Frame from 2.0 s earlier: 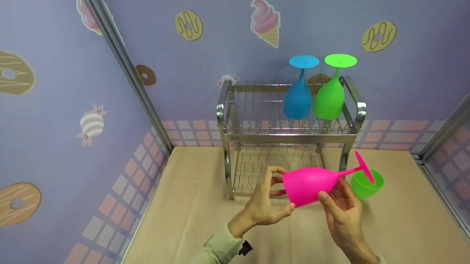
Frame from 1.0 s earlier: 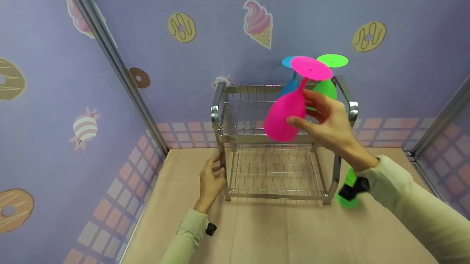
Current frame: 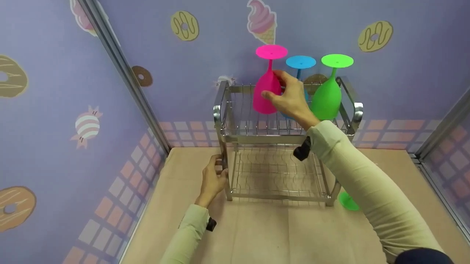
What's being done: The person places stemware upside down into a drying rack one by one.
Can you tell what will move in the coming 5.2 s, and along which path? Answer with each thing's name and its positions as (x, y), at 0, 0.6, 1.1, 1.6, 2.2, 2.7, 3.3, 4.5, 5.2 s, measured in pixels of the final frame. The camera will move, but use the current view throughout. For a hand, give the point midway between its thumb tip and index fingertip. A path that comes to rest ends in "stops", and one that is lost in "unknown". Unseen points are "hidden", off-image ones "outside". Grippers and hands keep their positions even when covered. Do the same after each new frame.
green plastic wine glass: (351, 198) (351, 198) (351, 198) (351, 198) (351, 198) (351, 198) (351, 198) (355, 188) (360, 178)
right hand: (263, 81) (261, 88) (263, 87) (267, 85) (331, 108) (367, 141) (374, 168) (352, 186) (361, 176)

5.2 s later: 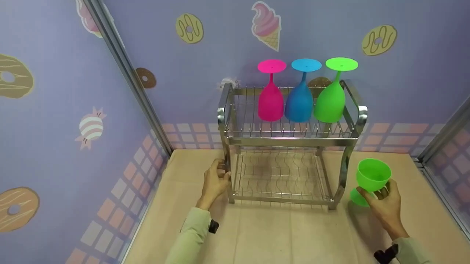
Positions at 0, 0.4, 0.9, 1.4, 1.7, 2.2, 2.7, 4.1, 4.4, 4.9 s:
green plastic wine glass: (371, 180) (374, 176) (346, 184) (329, 188) (319, 190) (315, 190) (309, 188) (313, 169) (304, 149) (271, 101)
left hand: (226, 165) (227, 164) (261, 171) (282, 179) (289, 184) (293, 185) (287, 183) (261, 174) (236, 168) (227, 167)
right hand: (365, 179) (371, 177) (347, 183) (324, 184) (315, 185) (309, 187) (309, 194) (310, 160) (303, 139) (268, 94)

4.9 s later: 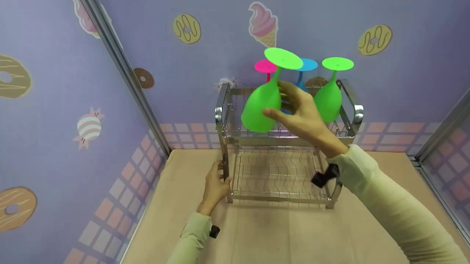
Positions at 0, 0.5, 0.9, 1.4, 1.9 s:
green plastic wine glass: (266, 100) (243, 88) (238, 89) (236, 96) (238, 96)
right hand: (264, 93) (240, 82) (234, 85) (233, 92) (236, 91)

